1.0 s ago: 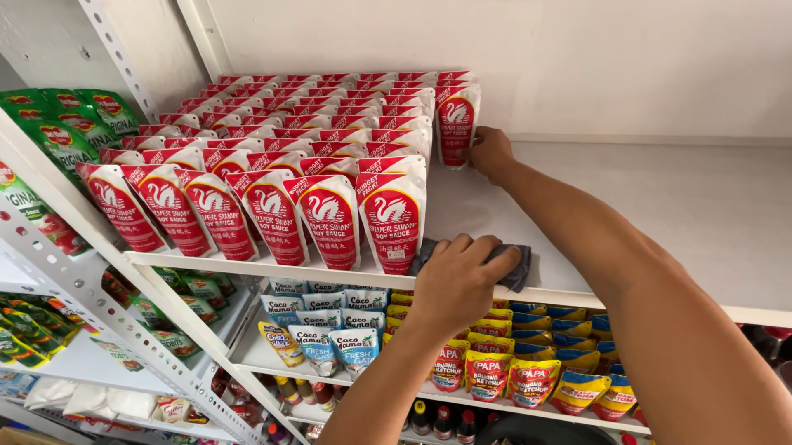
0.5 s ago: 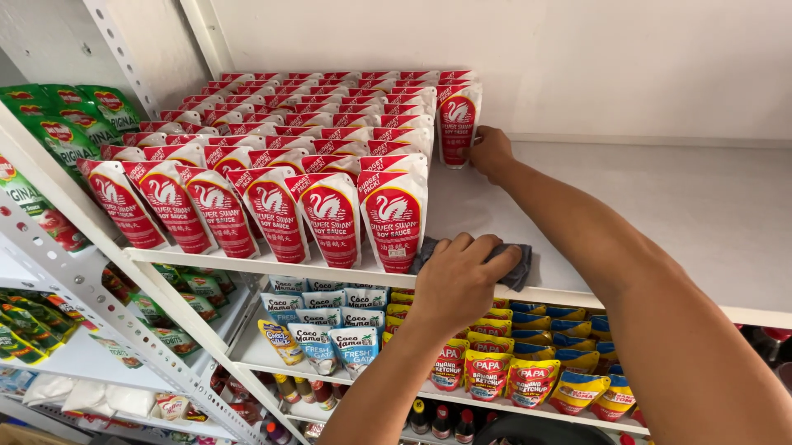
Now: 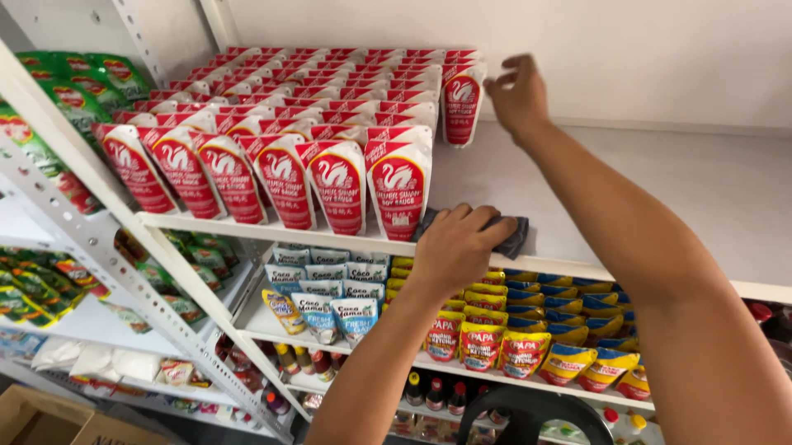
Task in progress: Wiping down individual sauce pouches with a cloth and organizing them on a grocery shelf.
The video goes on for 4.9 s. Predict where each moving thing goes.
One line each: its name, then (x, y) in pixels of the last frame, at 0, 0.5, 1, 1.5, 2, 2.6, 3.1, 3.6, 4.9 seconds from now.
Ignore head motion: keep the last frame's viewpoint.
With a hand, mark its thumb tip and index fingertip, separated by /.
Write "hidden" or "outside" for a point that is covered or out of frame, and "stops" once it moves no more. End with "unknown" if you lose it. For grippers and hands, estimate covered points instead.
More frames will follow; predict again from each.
dark gray cloth: (505, 234) (514, 334) outside outside outside outside outside outside outside
left hand: (488, 239)/(510, 226) (493, 348)/(519, 329) outside outside outside outside outside outside/(390, 438) outside
right hand: (486, 84)/(507, 67) (553, 309)/(564, 284) outside outside outside outside (441, 431)/(423, 415) (440, 429)/(416, 424) (452, 418)/(429, 423)

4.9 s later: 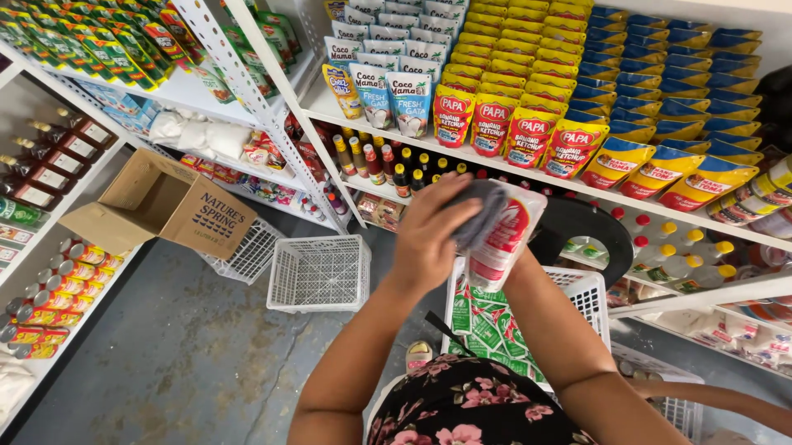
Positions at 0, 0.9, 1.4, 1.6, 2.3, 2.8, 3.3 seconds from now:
dark gray cloth: (478, 210) (423, 239) (450, 159) (457, 147) (480, 5) outside outside
red soy sauce pouch: (505, 237) (478, 147) (489, 163) (494, 150) (593, 16) outside outside
left hand: (451, 226)/(475, 202) (404, 242)/(422, 225) (443, 142)/(459, 124) (448, 126)/(467, 106) outside outside outside
right hand: (492, 186)/(467, 187) (512, 108)/(501, 117) (519, 109)/(504, 111) (528, 113)/(503, 108) (614, 29)/(594, 43) outside outside

